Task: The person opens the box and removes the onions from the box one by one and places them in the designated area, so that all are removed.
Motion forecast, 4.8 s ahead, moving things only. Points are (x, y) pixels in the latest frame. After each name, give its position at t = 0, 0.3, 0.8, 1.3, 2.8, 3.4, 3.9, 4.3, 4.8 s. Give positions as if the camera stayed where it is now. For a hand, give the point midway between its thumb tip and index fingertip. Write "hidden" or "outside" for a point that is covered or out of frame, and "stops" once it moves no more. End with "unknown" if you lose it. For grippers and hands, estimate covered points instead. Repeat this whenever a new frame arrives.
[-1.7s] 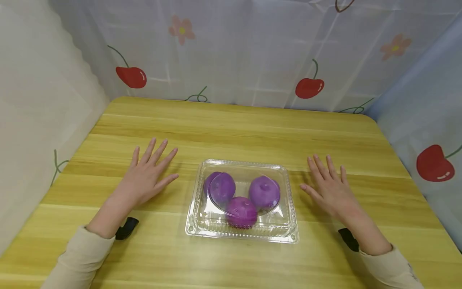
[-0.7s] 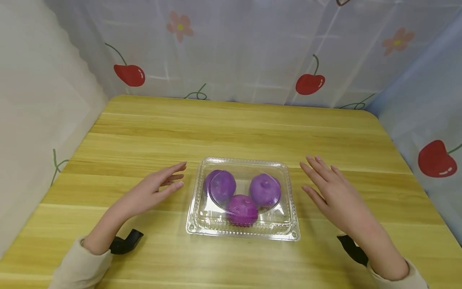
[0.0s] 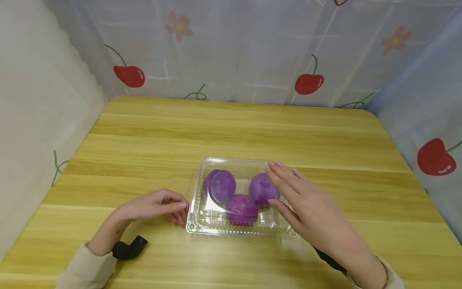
left hand: (188, 211) (187, 224) (190, 231) (191, 236) (196, 233) (196, 230) (198, 229) stops
right hand: (271, 185) (250, 191) (212, 214) (203, 224) (204, 213) (207, 214) (207, 213) (210, 213) (211, 211)

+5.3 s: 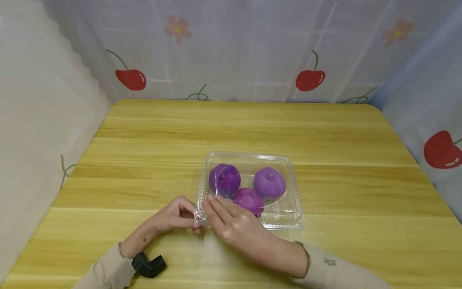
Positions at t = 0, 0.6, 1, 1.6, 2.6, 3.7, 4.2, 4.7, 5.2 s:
clear plastic clamshell box: (249, 190) (249, 190) (249, 190) (246, 188) (240, 188) (237, 188) (236, 186) stops
left hand: (203, 226) (204, 228) (202, 228) (201, 225) (194, 224) (190, 221) (190, 218) (213, 228) (258, 236)
right hand: (212, 208) (214, 209) (215, 209) (218, 204) (265, 211) (279, 215) (277, 213) (276, 212) (273, 211)

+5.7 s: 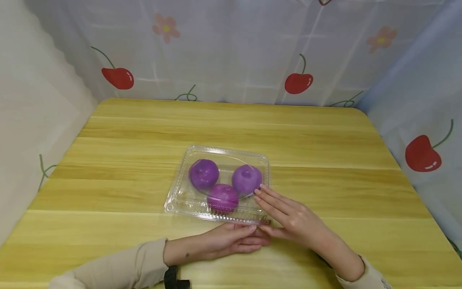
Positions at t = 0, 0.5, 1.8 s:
clear plastic clamshell box: (222, 185) (221, 183) (223, 174)

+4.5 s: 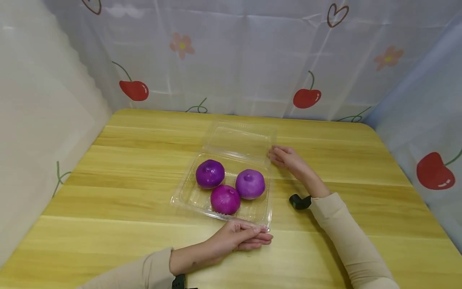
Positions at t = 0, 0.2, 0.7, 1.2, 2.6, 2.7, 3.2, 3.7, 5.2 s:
light purple onion: (250, 184) (250, 184) (250, 184) (250, 184) (250, 184) (250, 184) (250, 184) (250, 184) (256, 176)
left hand: (267, 230) (268, 228) (276, 221) (280, 230) (168, 147) (169, 149) (173, 155) (191, 163) (198, 168)
right hand: (275, 148) (275, 147) (286, 152) (298, 159) (314, 151) (313, 152) (300, 157) (285, 157) (253, 180)

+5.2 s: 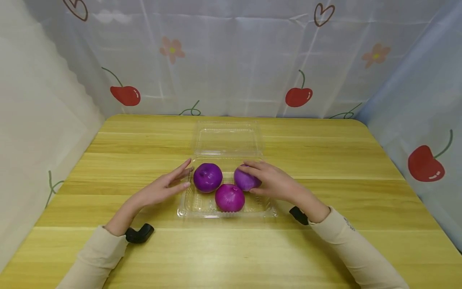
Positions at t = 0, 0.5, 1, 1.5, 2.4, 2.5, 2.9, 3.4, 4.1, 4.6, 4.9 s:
light purple onion: (248, 177) (247, 178) (252, 166) (278, 147) (291, 153) stops
right hand: (246, 181) (246, 181) (253, 168) (278, 150) (291, 153) (291, 153) (290, 153) (288, 152) (255, 168) (233, 186) (229, 193)

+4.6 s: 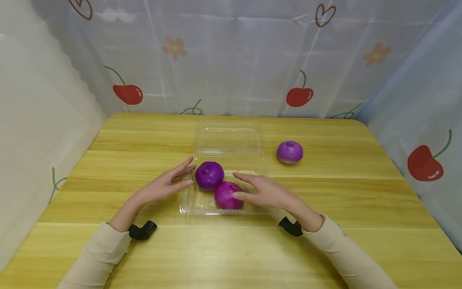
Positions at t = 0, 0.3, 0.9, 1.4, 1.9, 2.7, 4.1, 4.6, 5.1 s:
magenta onion: (229, 196) (229, 196) (227, 195) (231, 195) (238, 190) (246, 182) (265, 174) (281, 167) (291, 172)
right hand: (235, 184) (231, 190) (228, 192) (230, 191) (238, 187) (247, 180) (266, 172) (283, 165) (292, 169)

